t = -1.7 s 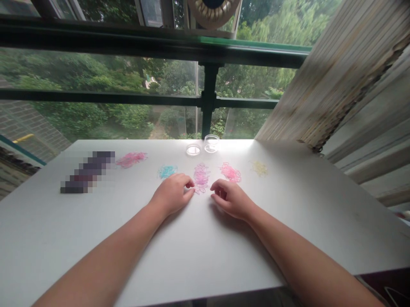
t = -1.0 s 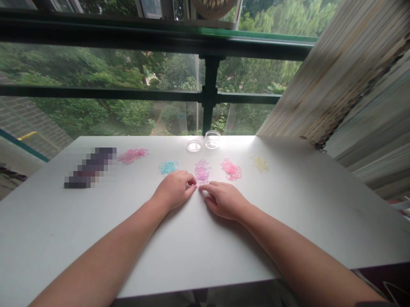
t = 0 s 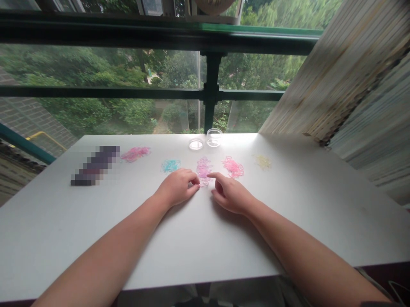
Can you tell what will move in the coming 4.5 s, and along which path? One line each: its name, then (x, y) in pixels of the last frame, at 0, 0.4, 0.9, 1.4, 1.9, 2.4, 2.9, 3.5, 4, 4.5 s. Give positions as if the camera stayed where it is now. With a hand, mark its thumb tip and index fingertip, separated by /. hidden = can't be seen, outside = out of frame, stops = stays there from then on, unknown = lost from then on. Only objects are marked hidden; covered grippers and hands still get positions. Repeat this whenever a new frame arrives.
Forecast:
small pink rubber band: (200, 185) (203, 184) (187, 168) (130, 158) (135, 159) hidden hidden hidden hidden hidden
small pink rubber band: hidden hidden hidden hidden hidden hidden (134, 153) (133, 153) (181, 167) (205, 185)
left hand: (199, 186)/(198, 186) (202, 185)/(201, 186) (181, 169)/(185, 169) (125, 165)/(128, 159) (135, 162)/(136, 160) (133, 157)/(135, 155) (133, 155)/(134, 153) (134, 154)/(132, 151) (179, 169)/(178, 165) (202, 187)/(204, 183)
right hand: (216, 193)/(207, 178) (219, 190)/(211, 176) (221, 187)/(215, 183) (217, 192)/(230, 195) (216, 192)/(229, 196) (216, 191)/(229, 195) (215, 192)/(229, 195) (216, 192)/(229, 196) (216, 194)/(221, 198) (212, 190)/(209, 186)

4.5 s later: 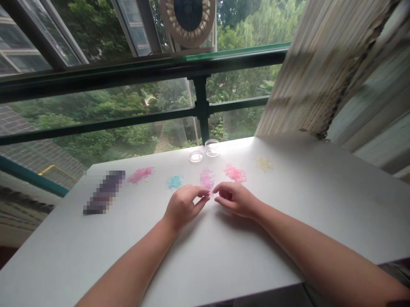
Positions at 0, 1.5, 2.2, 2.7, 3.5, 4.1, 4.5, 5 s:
small pink rubber band: (209, 196) (146, 177) hidden hidden hidden hidden hidden hidden
left hand: (207, 198)/(209, 195) (147, 179)/(145, 177) (142, 186)/(145, 176) (199, 196)/(203, 193) (186, 190)/(188, 190) (140, 188)/(142, 189) (146, 186)/(146, 186) (148, 184)/(148, 185)
right hand: (217, 200)/(214, 196) (220, 192)/(220, 194) (219, 192)/(217, 195) (218, 192)/(215, 194) (224, 187)/(218, 186) (221, 202)/(221, 206) stops

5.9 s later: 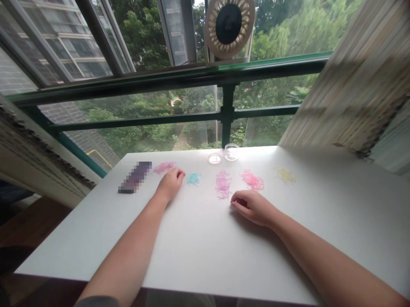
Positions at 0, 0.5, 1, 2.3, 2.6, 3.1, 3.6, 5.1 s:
small pink rubber band: (184, 174) (229, 197) (229, 198) (229, 199) (228, 200) (229, 202) (228, 201) (220, 193)
small yellow rubber band: hidden hidden hidden (232, 199) (231, 200) (233, 200) (230, 200) (285, 173)
left hand: (185, 175)/(185, 177) (227, 198)/(226, 202) (227, 198)/(225, 203) (226, 201)/(229, 200) (225, 201)/(227, 202) (226, 202)/(227, 204) (225, 202)/(225, 203) (219, 194)/(218, 194)
right hand: (235, 205)/(234, 208) (234, 203)/(234, 202) (236, 202)/(235, 202) (238, 203)/(237, 205) (236, 203)/(237, 205) (236, 202)/(238, 203) (233, 204)/(233, 203) (286, 177)/(283, 178)

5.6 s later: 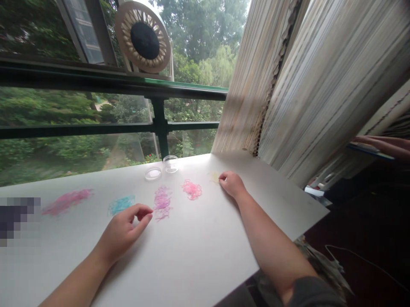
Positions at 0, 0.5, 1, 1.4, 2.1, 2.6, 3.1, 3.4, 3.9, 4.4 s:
small pink rubber band: (152, 214) (141, 208) (142, 208) (142, 209) (139, 209) (84, 212) (70, 216) hidden hidden hidden
left hand: (152, 216)/(151, 216) (140, 212)/(139, 210) (141, 212)/(140, 211) (141, 212)/(140, 211) (137, 210)/(136, 209) (77, 216)/(82, 210) (68, 220)/(67, 214) (66, 217)/(68, 212) (73, 213)/(71, 211) (70, 212)/(71, 213)
right hand: (222, 180)/(219, 181) (225, 179)/(220, 179) (228, 180)/(219, 175) (228, 180)/(219, 174) (228, 176)/(225, 170) (190, 208)/(205, 210) (183, 232)/(196, 229) (182, 230)/(195, 226) (179, 231)/(191, 228) (179, 233)/(192, 230)

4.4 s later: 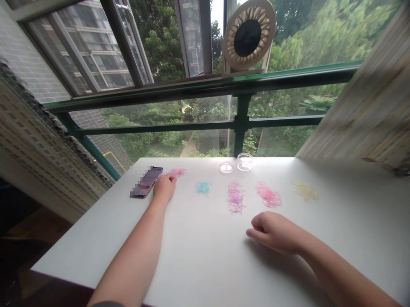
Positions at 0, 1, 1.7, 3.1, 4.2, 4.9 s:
small pink rubber band: hidden (178, 182) (210, 191) (240, 209) (240, 209) (235, 202)
small yellow rubber band: hidden hidden hidden (243, 210) (246, 208) (258, 201)
left hand: (175, 179)/(175, 180) (175, 182)/(174, 185) (209, 191)/(209, 194) (238, 210)/(238, 214) (239, 210)/(239, 213) (232, 203)/(234, 205)
right hand: (251, 232)/(268, 237) (252, 233)/(268, 238) (249, 226)/(256, 230) (247, 216)/(245, 215) (251, 213)/(250, 214) (266, 203)/(263, 203)

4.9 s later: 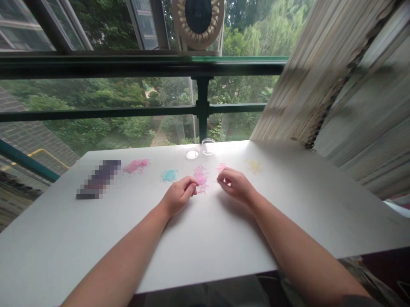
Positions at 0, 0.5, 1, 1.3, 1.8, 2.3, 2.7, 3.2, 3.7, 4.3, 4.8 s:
small pink rubber band: (198, 184) (186, 177) (187, 178) (187, 178) (184, 181) (143, 170) hidden hidden hidden hidden hidden
small yellow rubber band: (217, 180) (262, 164) (257, 164) hidden hidden hidden hidden hidden hidden hidden hidden
left hand: (195, 185)/(198, 187) (185, 179)/(185, 181) (185, 179)/(185, 181) (185, 179)/(186, 181) (181, 181)/(181, 185) (141, 175)/(142, 168) (144, 174)/(142, 169) (139, 177)/(139, 171) (144, 175)/(144, 173) (145, 174)/(144, 173) (154, 168)/(154, 168)
right hand: (224, 180)/(221, 181) (265, 165)/(262, 166) (261, 166)/(256, 166) (263, 160)/(259, 161) (213, 200)/(218, 199) (214, 202)/(219, 201) (213, 201)/(218, 201) (214, 202)/(218, 203) (214, 203)/(217, 204) (210, 202)/(216, 202) (210, 200)/(218, 202)

